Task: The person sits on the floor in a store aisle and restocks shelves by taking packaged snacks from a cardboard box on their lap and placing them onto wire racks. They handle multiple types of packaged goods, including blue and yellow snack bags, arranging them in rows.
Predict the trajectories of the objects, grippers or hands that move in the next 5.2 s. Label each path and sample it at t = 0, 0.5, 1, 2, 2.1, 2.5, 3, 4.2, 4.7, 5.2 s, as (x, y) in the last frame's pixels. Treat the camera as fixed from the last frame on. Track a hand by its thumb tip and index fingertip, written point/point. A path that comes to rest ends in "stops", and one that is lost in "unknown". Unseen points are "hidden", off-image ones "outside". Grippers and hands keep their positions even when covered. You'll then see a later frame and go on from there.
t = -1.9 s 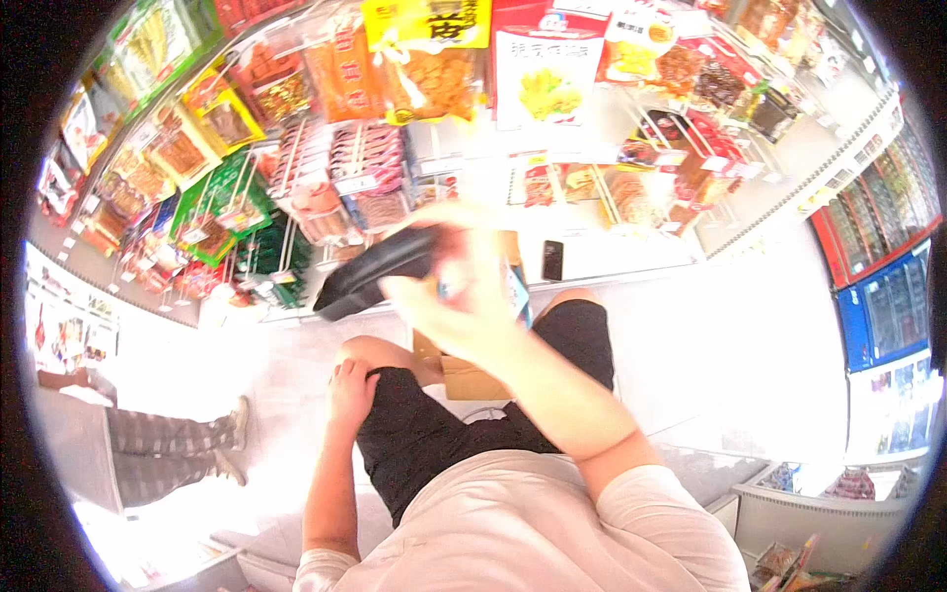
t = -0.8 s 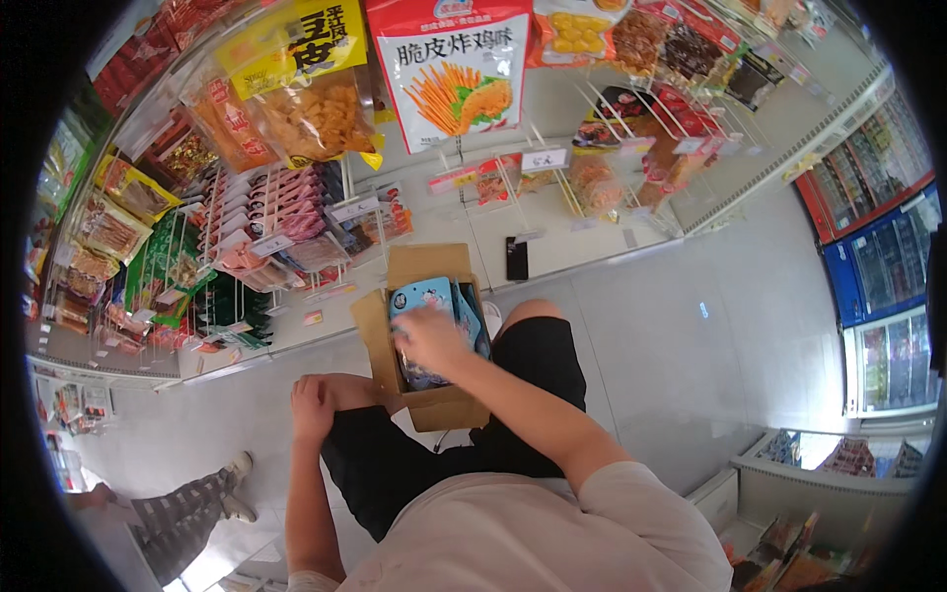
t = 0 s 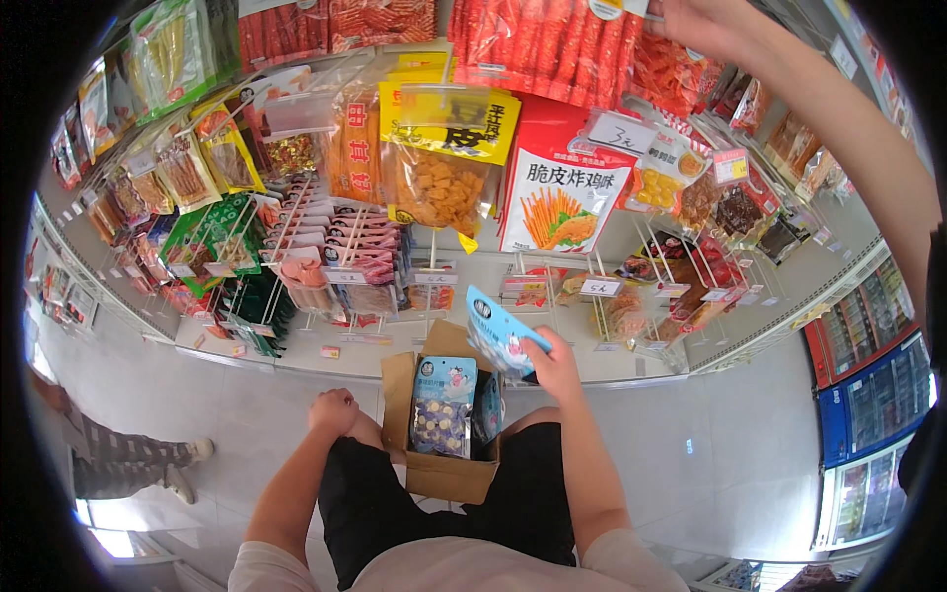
blue milk candy bag: (502, 334) (456, 315) (421, 288) (416, 254) (424, 250) (424, 250) (436, 254) (571, 308) (574, 297) (578, 314)
right hand: (521, 345)/(520, 347) (488, 300)/(489, 294) (462, 271)/(462, 265) (452, 254)/(468, 239) (462, 299)/(471, 284) (465, 320)/(477, 303) (446, 228)/(455, 225) (599, 298)/(597, 296) (608, 289)/(607, 284) (612, 294)/(612, 289)

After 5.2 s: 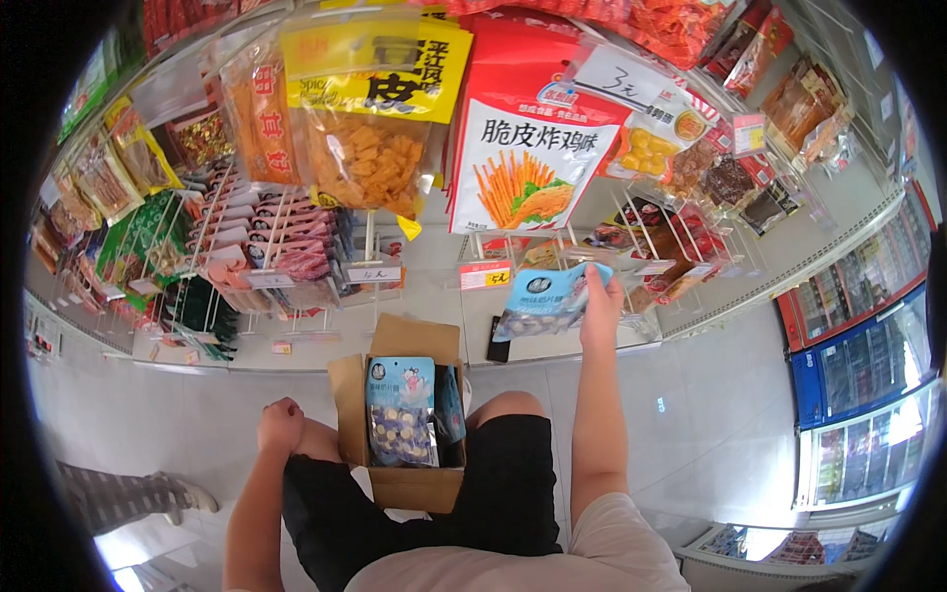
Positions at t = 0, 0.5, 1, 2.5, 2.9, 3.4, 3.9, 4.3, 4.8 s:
blue milk candy bag: (549, 302) (545, 288) (542, 286) (549, 293) (549, 288) (518, 227) stops
blue milk candy bag: (402, 411) (402, 411) (402, 411) (402, 411) (402, 411) (402, 411) (403, 412) (408, 404) (493, 353)
left hand: (295, 410)/(295, 411) (297, 411)/(296, 411) (421, 423)/(425, 406) (536, 260)/(549, 253) (530, 278)/(538, 271) (347, 419)/(348, 409) (343, 410)/(346, 400) (334, 407)/(335, 397) (305, 434)/(303, 421)
right hand: (586, 274)/(586, 268) (584, 262)/(583, 254) (582, 269)/(583, 260) (577, 261)/(570, 264) (575, 263)/(570, 255) (519, 226)/(533, 208) (422, 396)/(439, 370) (422, 387)/(435, 375) (527, 347)/(532, 341)

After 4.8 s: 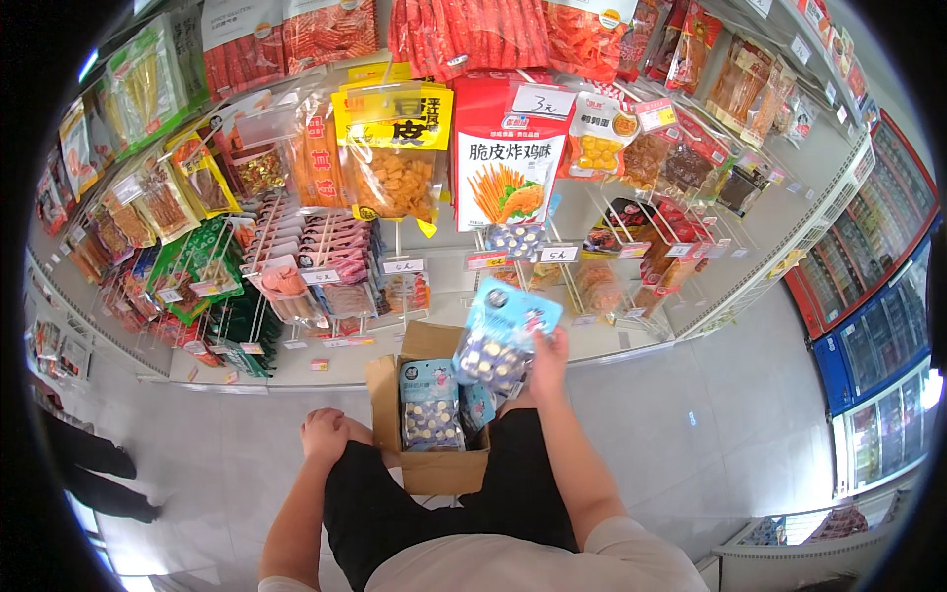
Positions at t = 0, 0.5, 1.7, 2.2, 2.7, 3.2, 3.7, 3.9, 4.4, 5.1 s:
blue milk candy bag: (503, 337) (545, 295) (541, 292) (543, 294) (549, 292) (544, 297) (538, 289) (540, 285) (540, 273) (536, 276)
right hand: (533, 332)/(537, 327) (574, 283)/(576, 281) (570, 275)/(571, 273) (577, 262)/(576, 263) (583, 259)/(581, 251) (580, 258)/(581, 249) (580, 248)/(583, 242) (585, 248)/(587, 241) (591, 238)/(591, 243) (586, 244)/(586, 243)

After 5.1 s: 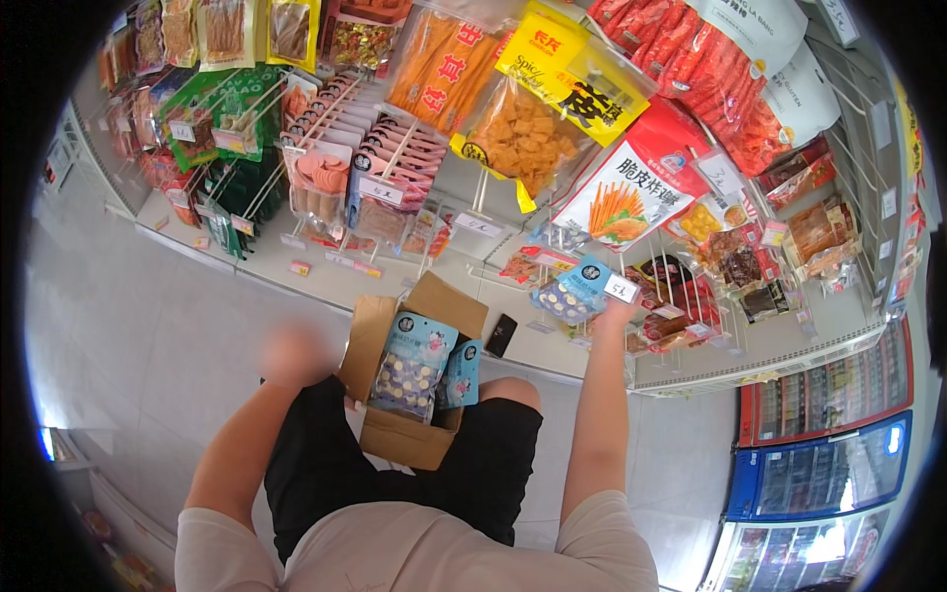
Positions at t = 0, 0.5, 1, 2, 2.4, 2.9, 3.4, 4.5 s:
blue milk candy bag: (579, 290) (594, 280) (588, 308) (593, 266) (600, 255) (607, 240) stops
blue milk candy bag: (462, 374) (462, 374) (462, 374) (462, 374) (462, 374) (462, 374) (471, 372) (590, 335)
left hand: (319, 346)/(311, 336) (326, 346)/(316, 333) (322, 346)/(314, 333) (321, 344)/(314, 329) (318, 341)/(311, 328) (321, 351)/(311, 338) (311, 344)/(309, 335) (565, 301)/(554, 301)
right hand: (629, 282)/(628, 280) (641, 281)/(633, 274) (639, 279)/(633, 270) (644, 279)/(643, 274) (581, 305)/(588, 298) (466, 385)/(492, 368) (477, 381)/(488, 357) (634, 293)/(640, 281)

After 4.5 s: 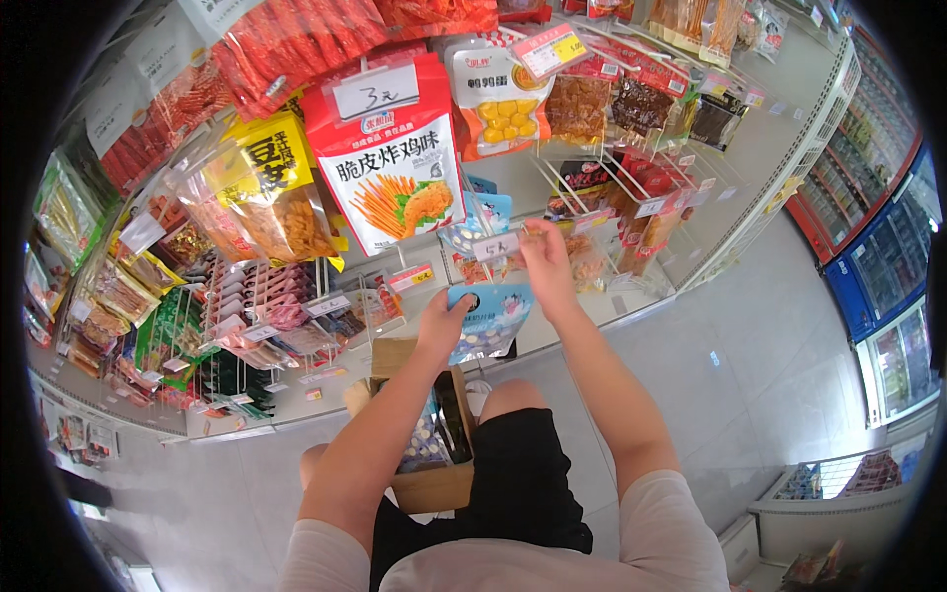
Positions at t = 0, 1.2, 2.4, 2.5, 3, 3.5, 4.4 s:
blue milk candy bag: (488, 321) (483, 237) (486, 206) stops
blue milk candy bag: (423, 434) (423, 434) (426, 421) (432, 420) (433, 375) (476, 309) (480, 273)
hinged price tag holder with white label: (497, 246) (490, 239) (497, 244) (497, 244) (497, 244) (495, 225) (500, 226)
left hand: (469, 298)/(465, 302) (465, 271)/(448, 264) (425, 418)/(399, 410) (427, 419)/(415, 414) (428, 366)/(423, 365) (466, 291)/(469, 292) (473, 258)/(459, 264)
right hand: (520, 240)/(523, 221) (515, 283)/(517, 256) (495, 401)/(499, 395) (496, 400)/(500, 395) (500, 303)/(513, 278) (528, 231)/(527, 212) (515, 245)/(511, 227)

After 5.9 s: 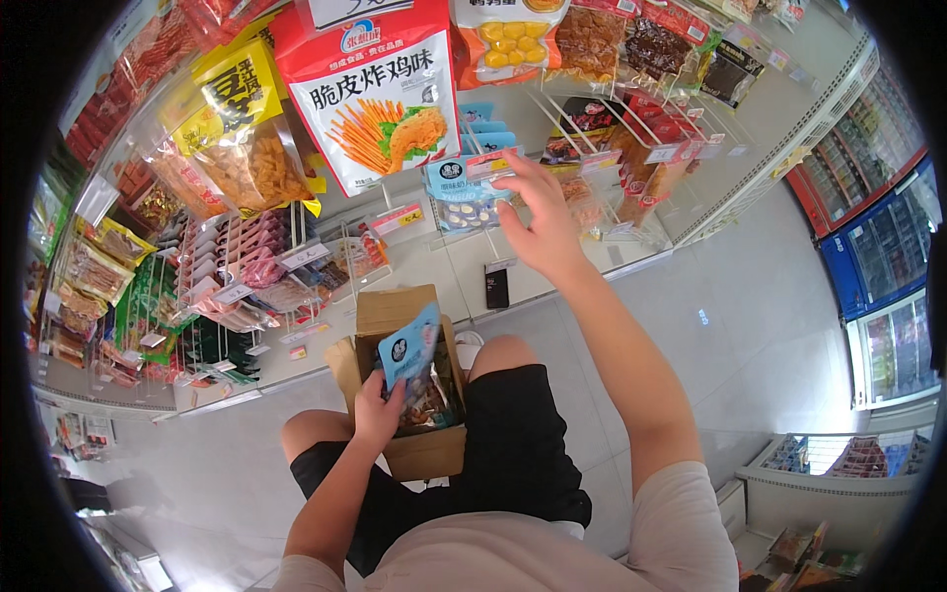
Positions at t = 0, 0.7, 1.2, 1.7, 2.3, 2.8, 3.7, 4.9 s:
blue milk candy bag: (411, 352) (479, 237) (480, 230) (475, 214) (472, 197) stops
clear bag of colorful round snacks: (429, 397) (429, 397) (429, 397) (429, 397) (429, 397) (429, 397) (372, 385) (300, 388)
hinged price tag holder with white label: (490, 164) (490, 161) (489, 163) (495, 168) (495, 187) stops
left hand: (400, 382)/(394, 374) (461, 234)/(466, 228) (466, 238)/(470, 231) (462, 213)/(453, 216) (372, 369)/(372, 364) (324, 397)/(324, 387) (391, 393)/(382, 376) (344, 345)/(351, 344)
right hand: (503, 208)/(501, 187) (516, 202)/(506, 180) (515, 201)/(505, 179) (519, 234)/(511, 215) (512, 221)/(516, 184) (460, 335)/(457, 316) (414, 379)/(424, 367) (489, 385)/(494, 359)

